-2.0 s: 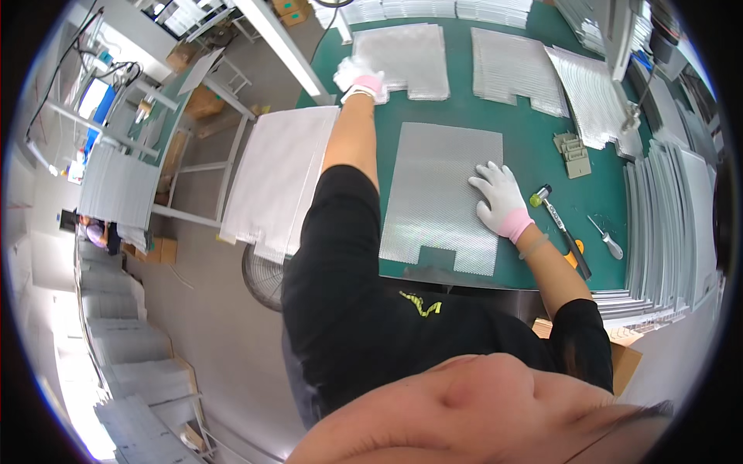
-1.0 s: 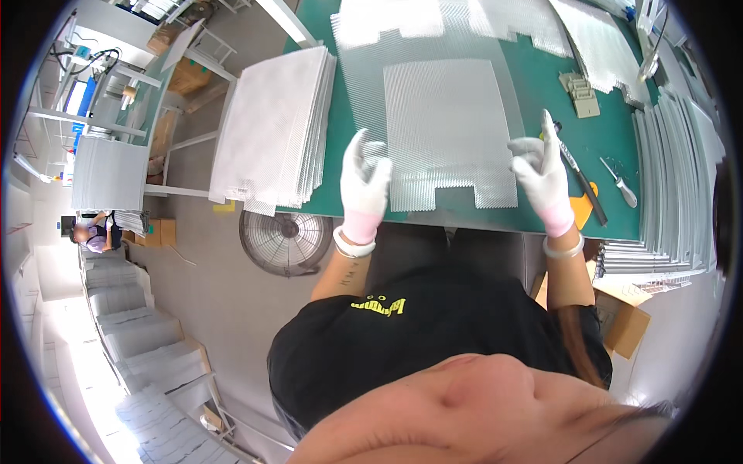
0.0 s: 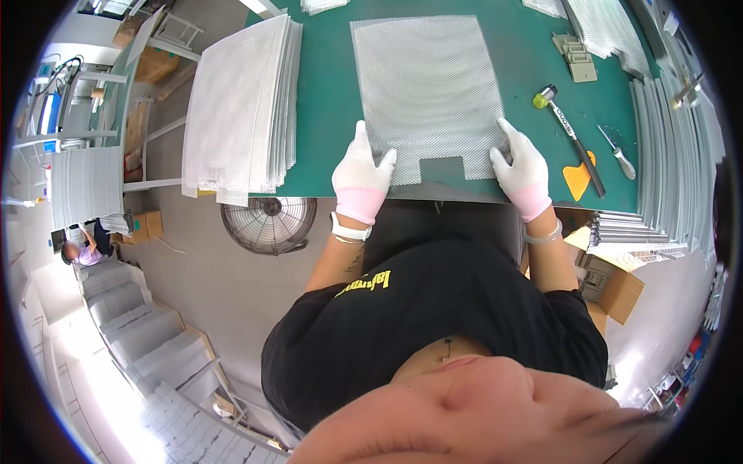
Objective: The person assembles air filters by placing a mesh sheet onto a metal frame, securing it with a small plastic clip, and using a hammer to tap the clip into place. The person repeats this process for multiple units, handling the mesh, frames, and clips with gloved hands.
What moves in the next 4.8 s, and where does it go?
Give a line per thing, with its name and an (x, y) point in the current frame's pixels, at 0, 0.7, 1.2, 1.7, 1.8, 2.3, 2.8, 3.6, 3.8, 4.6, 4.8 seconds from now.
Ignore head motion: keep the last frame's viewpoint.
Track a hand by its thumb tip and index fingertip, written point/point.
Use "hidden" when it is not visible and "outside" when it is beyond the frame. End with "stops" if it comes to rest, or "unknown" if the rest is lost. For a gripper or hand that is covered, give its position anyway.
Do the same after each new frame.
notched metal mesh sheet: (543, 6) (543, 6) outside outside outside outside (429, 66) (428, 100) (428, 99) (417, 96) (417, 96)
left hand: (393, 151)/(358, 121) (392, 148)/(382, 118) (360, 142)/(336, 109) outside outside outside (384, 152)/(340, 115) (394, 154)/(368, 120) (395, 155)/(370, 123) (397, 159)/(390, 126) (395, 159)/(386, 126)
right hand: (496, 152)/(501, 121) (498, 21)/(512, 17) outside outside outside (576, 32)/(581, 21) (508, 141)/(534, 94) (495, 140)/(503, 110) (495, 140)/(501, 112) outside outside

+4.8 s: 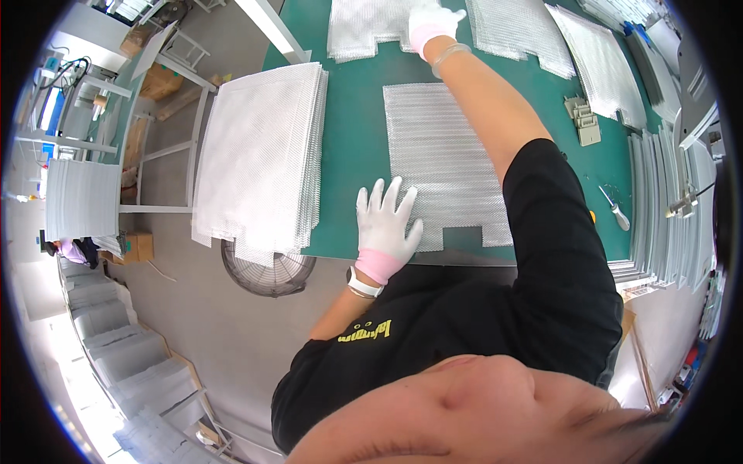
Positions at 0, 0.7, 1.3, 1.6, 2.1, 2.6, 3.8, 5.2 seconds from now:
notched metal mesh sheet: (381, 21) (457, 91) (475, 177) (469, 176) (468, 175) (478, 172) stops
notched metal mesh sheet: (601, 66) (601, 66) (601, 66) (601, 66) (601, 66) (601, 66) (612, 86) (473, 132)
left hand: (417, 221)/(411, 188) (420, 212)/(409, 177) (424, 210)/(385, 173) (423, 209)/(386, 173) (419, 209)/(382, 174) (413, 209)/(403, 173) (440, 216)/(430, 180) (438, 213)/(419, 166)
right hand: (423, 31)/(428, 19) (556, 102)/(563, 65) (520, 223)/(527, 197) (509, 219)/(517, 198) (508, 220)/(515, 199) (536, 185)/(538, 173) (639, 97)/(650, 89) (550, 226)/(586, 173)

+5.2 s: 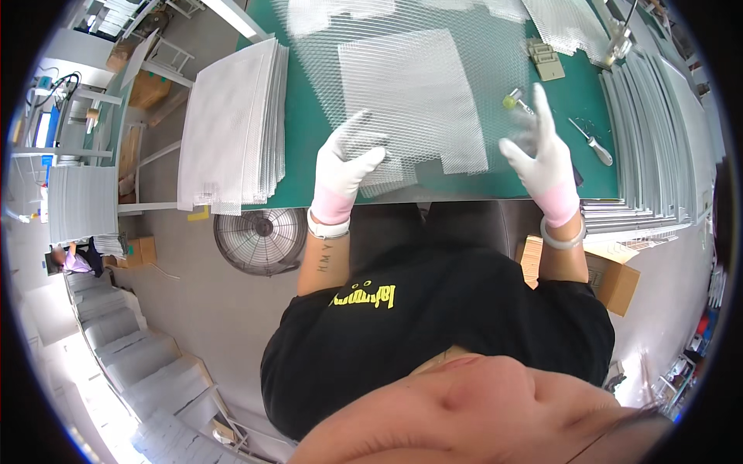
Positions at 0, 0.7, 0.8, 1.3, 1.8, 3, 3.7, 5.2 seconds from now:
notched metal mesh sheet: (412, 75) (407, 103) (407, 104) (408, 105) (413, 128) (414, 131) (411, 134) (438, 165)
gray plastic clip: (550, 68) (550, 68) (550, 68) (550, 68) (543, 61) (430, 214) (426, 219) (478, 237)
left hand: (382, 148)/(363, 112) (379, 143)/(360, 114) (378, 144)/(359, 115) (375, 143)/(358, 113) (377, 170)/(372, 136) (403, 205)/(415, 204) (418, 210)/(424, 221) (478, 215)/(483, 175)
right hand: (505, 148)/(534, 91) (463, 136)/(479, 99) (461, 138)/(477, 101) (466, 135)/(474, 110) (554, 74)/(543, 59) (440, 209)/(434, 221) (455, 199)/(448, 207) (491, 210)/(481, 207)

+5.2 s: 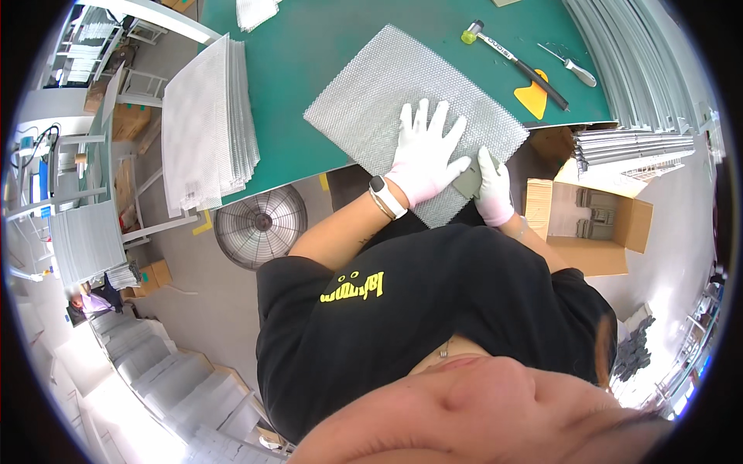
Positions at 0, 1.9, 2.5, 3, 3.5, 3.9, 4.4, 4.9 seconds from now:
notched metal mesh sheet: (409, 116) (381, 59) (381, 59) (381, 59) (381, 59) (382, 77) (364, 37) (371, 35)
gray plastic clip: (467, 181) (400, 109) (400, 109) (400, 109) (400, 109) (383, 137) (364, 86) (376, 75)
bendable aluminum frame strip: hidden (637, 151) (586, 157) (438, 188) (483, 229) (484, 171) (479, 187) (483, 187)
left hand: (464, 159)/(459, 116) (458, 182)/(464, 176) (485, 169)/(488, 165) (236, 172)/(272, 154) (369, 197)/(354, 176) (432, 152)/(441, 142) (418, 67)/(432, 64) (426, 55)/(446, 56)
right hand: (478, 153)/(467, 151) (579, 149)/(570, 159) (471, 138)/(449, 155) (599, 163)/(587, 154) (516, 9)/(501, 13) (463, 80)/(445, 80) (468, 124)/(453, 93) (470, 127)/(466, 97)

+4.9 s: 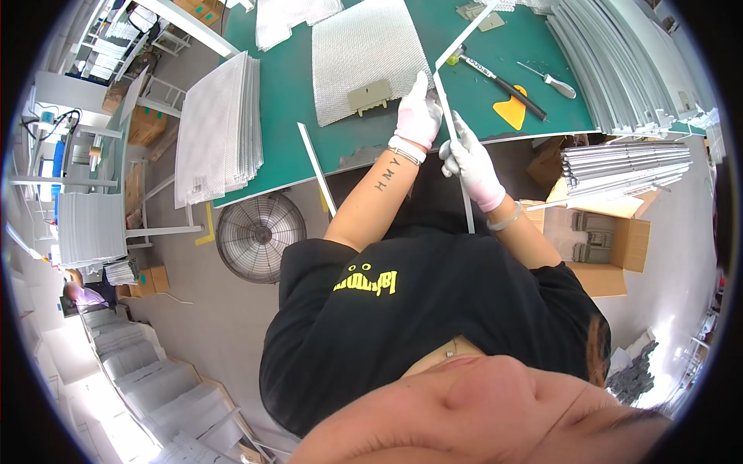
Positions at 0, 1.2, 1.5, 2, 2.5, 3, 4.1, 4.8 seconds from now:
notched metal mesh sheet: (368, 60) (347, 66) (363, 48) (335, 41) (235, 2) outside outside outside
gray plastic clip: (370, 96) (362, 102) (379, 89) (365, 114) (293, 91) (348, 27) (360, 32) (371, 53)
bendable aluminum frame strip: (466, 197) (474, 182) (479, 177) (472, 199) (359, 180) (370, 126) (370, 118) (372, 113)
left hand: (415, 77)/(433, 79) (303, 123)/(310, 110) (318, 121)/(306, 102) (274, 158)/(278, 142) (199, 163)/(191, 152) (229, 80)/(217, 71) (281, 69)/(273, 67) (284, 72)/(278, 74)
right hand: (451, 139)/(449, 114) (417, 82)/(420, 88) (440, 75)/(443, 78) (446, 90)/(439, 82) (405, 40)/(388, 21) outside (446, 11)/(449, 10) (448, 16)/(456, 21)

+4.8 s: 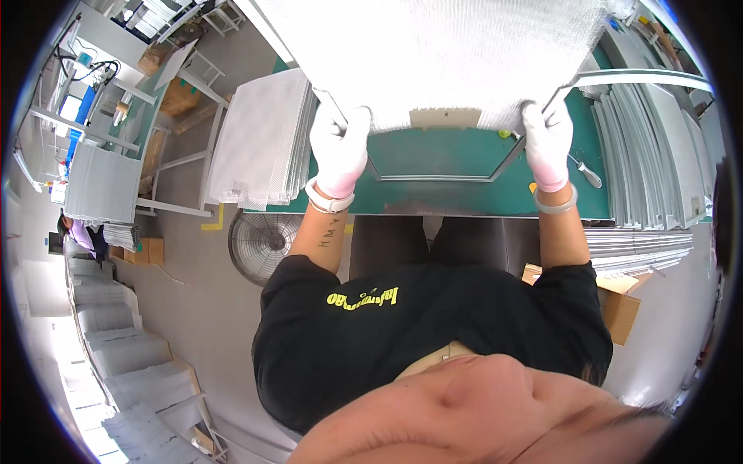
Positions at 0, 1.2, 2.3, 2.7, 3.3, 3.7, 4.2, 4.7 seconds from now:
notched metal mesh sheet: (441, 52) (444, 118) (446, 113) (451, 151) (451, 257) (451, 256) (453, 186) (455, 132)
gray plastic clip: (445, 117) (438, 180) (442, 167) (441, 172) (441, 179) (440, 179) (440, 151) hidden
bendable aluminum frame strip: (434, 177) (439, 187) (442, 173) (451, 158) (443, 170) (442, 170) (440, 149) (451, 150)
left hand: (362, 112)/(356, 112) (344, 99)/(333, 74) (369, 134)/(354, 114) (350, 162)/(362, 149) (391, 207)/(407, 189) (400, 210)/(416, 188) (373, 217)/(349, 211) (353, 131)/(354, 122)
right hand: (521, 103)/(526, 109) (540, 96)/(535, 68) (566, 82)/(559, 74) (568, 145)/(557, 139) (552, 291)/(552, 276) (549, 295)/(550, 278) (560, 191)/(554, 186) (556, 127)/(571, 101)

